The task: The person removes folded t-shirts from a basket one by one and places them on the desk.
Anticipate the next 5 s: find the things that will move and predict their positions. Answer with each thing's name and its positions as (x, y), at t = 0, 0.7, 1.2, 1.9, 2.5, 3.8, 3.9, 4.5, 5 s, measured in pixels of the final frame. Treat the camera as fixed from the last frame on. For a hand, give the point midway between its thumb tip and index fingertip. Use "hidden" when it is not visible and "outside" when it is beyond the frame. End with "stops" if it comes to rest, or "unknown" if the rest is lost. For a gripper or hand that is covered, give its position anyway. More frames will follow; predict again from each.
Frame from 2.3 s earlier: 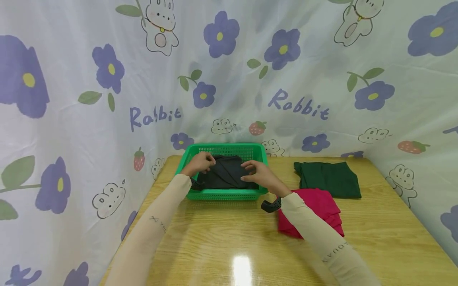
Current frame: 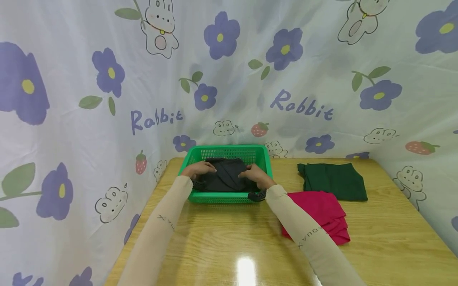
folded dark gray t-shirt: (227, 176) (226, 176) (225, 176) (227, 172) (230, 170) (254, 167) (256, 168) (270, 170) (290, 176)
left hand: (208, 170) (209, 172) (205, 172) (204, 168) (208, 166) (227, 162) (229, 162) (242, 166) (260, 173)
right hand: (235, 171) (230, 172) (229, 172) (233, 167) (239, 164) (265, 161) (267, 162) (284, 165) (303, 172)

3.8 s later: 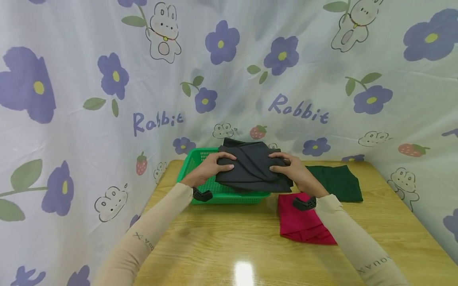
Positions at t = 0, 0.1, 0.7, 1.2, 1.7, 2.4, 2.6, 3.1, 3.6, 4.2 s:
folded dark gray t-shirt: (253, 166) (254, 167) (268, 169) (287, 174) (303, 178) (334, 190) (344, 194) (362, 203) (377, 213) (379, 221)
left hand: (227, 163) (228, 163) (241, 167) (258, 174) (275, 178) (308, 191) (319, 195) (336, 205) (352, 217) (354, 224)
right hand: (263, 162) (265, 163) (282, 166) (300, 172) (318, 177) (351, 189) (361, 193) (376, 202) (389, 209) (392, 215)

